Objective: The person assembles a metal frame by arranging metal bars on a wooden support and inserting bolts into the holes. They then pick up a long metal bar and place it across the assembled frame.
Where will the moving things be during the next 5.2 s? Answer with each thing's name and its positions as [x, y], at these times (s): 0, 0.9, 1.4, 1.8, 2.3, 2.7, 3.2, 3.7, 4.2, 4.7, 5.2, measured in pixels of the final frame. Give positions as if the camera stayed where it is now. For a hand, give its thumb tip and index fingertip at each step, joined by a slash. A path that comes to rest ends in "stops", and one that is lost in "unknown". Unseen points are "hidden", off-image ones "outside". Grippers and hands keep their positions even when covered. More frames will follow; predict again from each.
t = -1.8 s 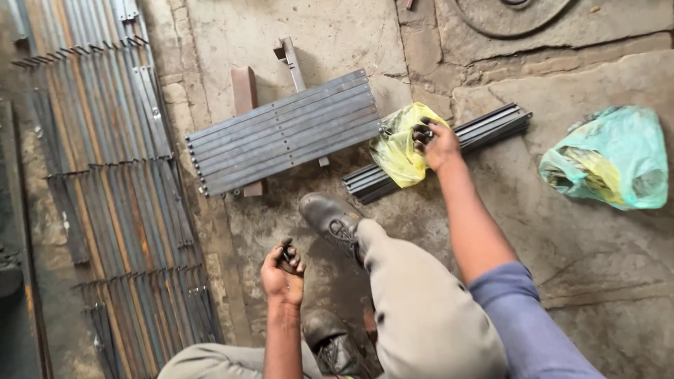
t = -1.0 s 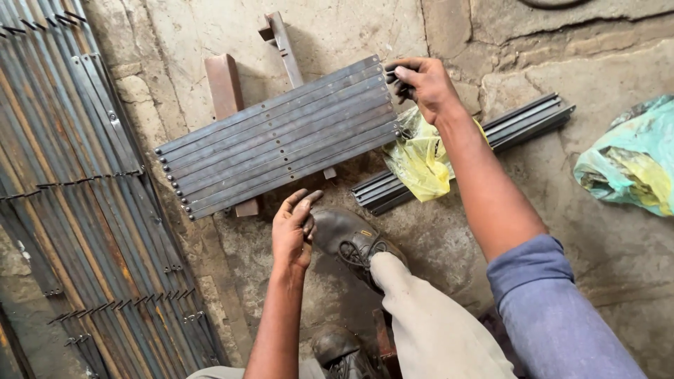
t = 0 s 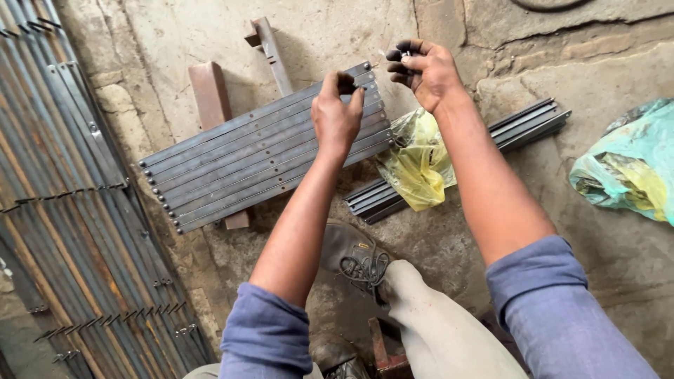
yellow plastic bag of bolts: [417, 160] [417, 160] [417, 160] [417, 160] [417, 160] [417, 160] [417, 160] [417, 160] [417, 160] [435, 160] [434, 153]
handful of small dark bolts: [404, 63] [405, 82] [407, 79] [413, 82] [413, 97] [395, 91] [376, 164] [381, 150] [400, 109] hidden hidden
handful of small dark bolts: [345, 85] [345, 83] [344, 82] [347, 128] [327, 164] [331, 180] [343, 176] hidden hidden hidden hidden
left hand: [361, 89]/[351, 82] [379, 76]/[380, 70] [355, 86]/[351, 70] [353, 140]/[343, 113] [318, 160]/[325, 153] [322, 176]/[329, 172] [356, 168]/[352, 165] [350, 179]/[351, 170] [338, 189]/[339, 181] [328, 188]/[331, 181] [329, 193]/[331, 187]
right hand: [408, 57]/[402, 46] [393, 77]/[395, 72] [393, 85]/[392, 77] [408, 85]/[404, 70] [404, 93]/[403, 83] [385, 97]/[385, 81] [372, 166]/[359, 153] [382, 151]/[376, 142] [399, 109]/[397, 103] [453, 152]/[447, 142] [446, 141]/[438, 135]

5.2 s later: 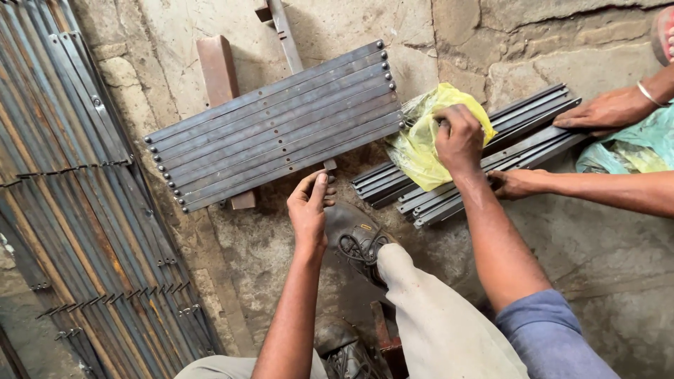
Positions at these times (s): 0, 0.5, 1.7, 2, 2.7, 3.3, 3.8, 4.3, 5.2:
flat steel bar with bolts at its ends: [292, 168] [292, 168] [292, 168] [292, 168] [292, 168] [292, 168] [292, 168] [292, 168] [311, 180]
handful of small dark bolts: hidden hidden [471, 142] [469, 133] [415, 103] [424, 116] [423, 114] hidden hidden
left hand: [325, 177]/[327, 170] [379, 159]/[374, 147] [417, 139]/[431, 126] [393, 96]/[388, 91] [381, 102]/[385, 90] [360, 137]/[352, 127] [347, 155]/[336, 145] [310, 161]/[302, 155] [204, 233]/[200, 235]
right hand: [447, 126]/[438, 119] [444, 145]/[439, 128] [472, 134]/[478, 124] [470, 119]/[471, 110] [398, 105]/[403, 99] [422, 103]/[421, 94] [409, 115]/[412, 109] [457, 117]/[457, 115] [412, 126]/[412, 120]

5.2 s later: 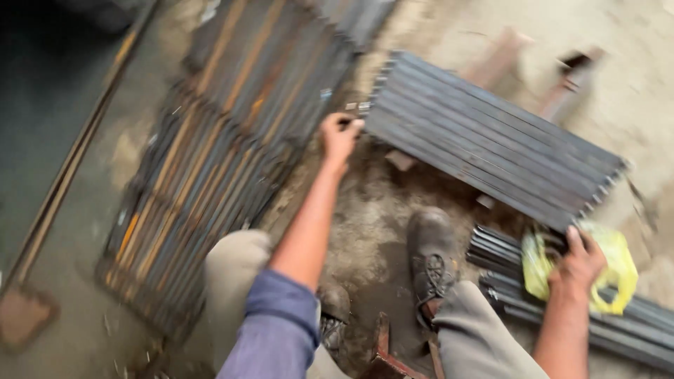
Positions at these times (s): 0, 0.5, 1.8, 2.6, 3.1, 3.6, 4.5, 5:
flat steel bar with bolts at its ends: [464, 179] [409, 231] [99, 233] [162, 170] [168, 170] [132, 163] stops
left hand: [361, 122]/[355, 120] [326, 156]/[328, 151] [32, 244]/[39, 250] [87, 184]/[91, 187] [94, 180]/[101, 182] [97, 182]/[104, 185] [101, 182]/[109, 184] [102, 180]/[111, 180]
right hand: [570, 229]/[573, 226] [551, 264]/[548, 263] [251, 181]/[251, 177] [291, 146]/[285, 135] [343, 122]/[347, 122] [250, 151]/[248, 151] [255, 156]/[253, 150] [259, 154]/[254, 152]

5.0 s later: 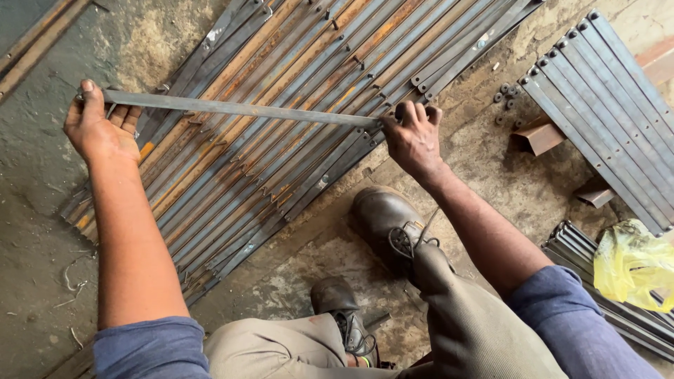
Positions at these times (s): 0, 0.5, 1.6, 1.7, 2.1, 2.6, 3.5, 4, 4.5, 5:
flat steel bar with bolts at its ends: [238, 108] [236, 108] [217, 124] [219, 124] [213, 126] [211, 131] [220, 198] [214, 196] [220, 199] [228, 196]
left hand: [85, 84]/[93, 83] [85, 75]/[92, 73] [78, 107]/[78, 105] [79, 107]/[80, 105] [77, 109]/[74, 106] [78, 121]/[76, 119] [118, 249]/[118, 242] [115, 251]/[118, 245] [108, 255]/[115, 249] [119, 251]/[127, 251]
right hand: [388, 126]/[380, 119] [332, 178]/[314, 158] [330, 183]/[321, 162] [331, 183]/[323, 164] [331, 182]/[324, 163] [332, 181]/[328, 164] [198, 201]/[205, 191] [170, 202]/[213, 180] [190, 184]/[211, 173] [204, 173]/[211, 166]

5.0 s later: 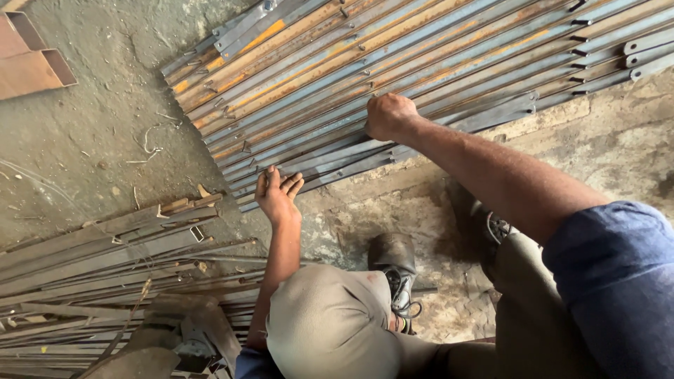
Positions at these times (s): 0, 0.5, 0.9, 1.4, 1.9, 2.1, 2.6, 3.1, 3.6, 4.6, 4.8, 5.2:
flat steel bar with bolts at its ends: [326, 154] [328, 156] [332, 156] [337, 152] [340, 150] [480, 171] stops
flat steel bar with bolts at its ends: outside outside outside outside outside outside outside outside outside outside [540, 128] [500, 109]
left hand: [272, 168]/[277, 170] [274, 167]/[279, 173] [277, 163]/[282, 170] [285, 160]/[280, 162] [289, 161]/[282, 165] [304, 171]/[295, 176] [322, 185]/[310, 180] [428, 180]/[425, 168] outside [415, 133]/[408, 129] [333, 116]/[332, 117] [308, 90]/[305, 85]
right hand: [374, 123]/[378, 119] [372, 119]/[377, 112] [374, 122]/[378, 117] [366, 110]/[380, 110] [417, 95]/[414, 92] [459, 146]/[453, 138] outside outside outside outside [668, 152]/outside [623, 158]/[635, 111]

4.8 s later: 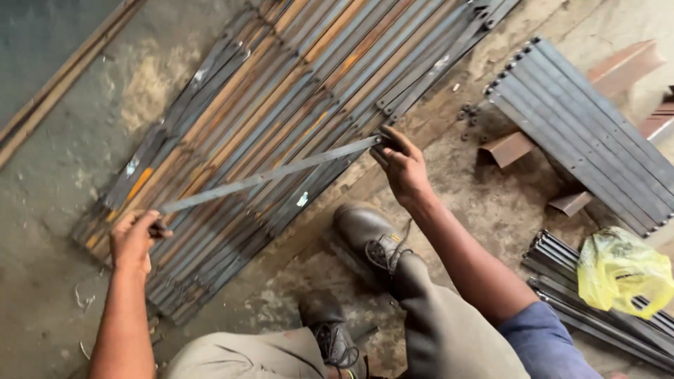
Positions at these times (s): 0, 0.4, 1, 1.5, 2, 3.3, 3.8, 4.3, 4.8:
flat steel bar with bolts at its ends: [270, 175] [233, 174] [229, 175] [235, 188] [231, 193] [229, 196] [235, 195] stops
left hand: [156, 213]/[157, 214] [124, 202]/[121, 199] [109, 200]/[106, 196] [131, 218]/[129, 213] [134, 228]/[133, 223] [141, 231]/[143, 228] [146, 234]/[146, 229] [147, 238]/[143, 235] [146, 234]/[147, 229]
right hand: [389, 150]/[386, 126] [363, 166]/[357, 132] [458, 155]/[463, 142] [428, 155]/[424, 149] [338, 152]/[334, 152] [340, 157]/[326, 156] [340, 155]/[334, 155] stops

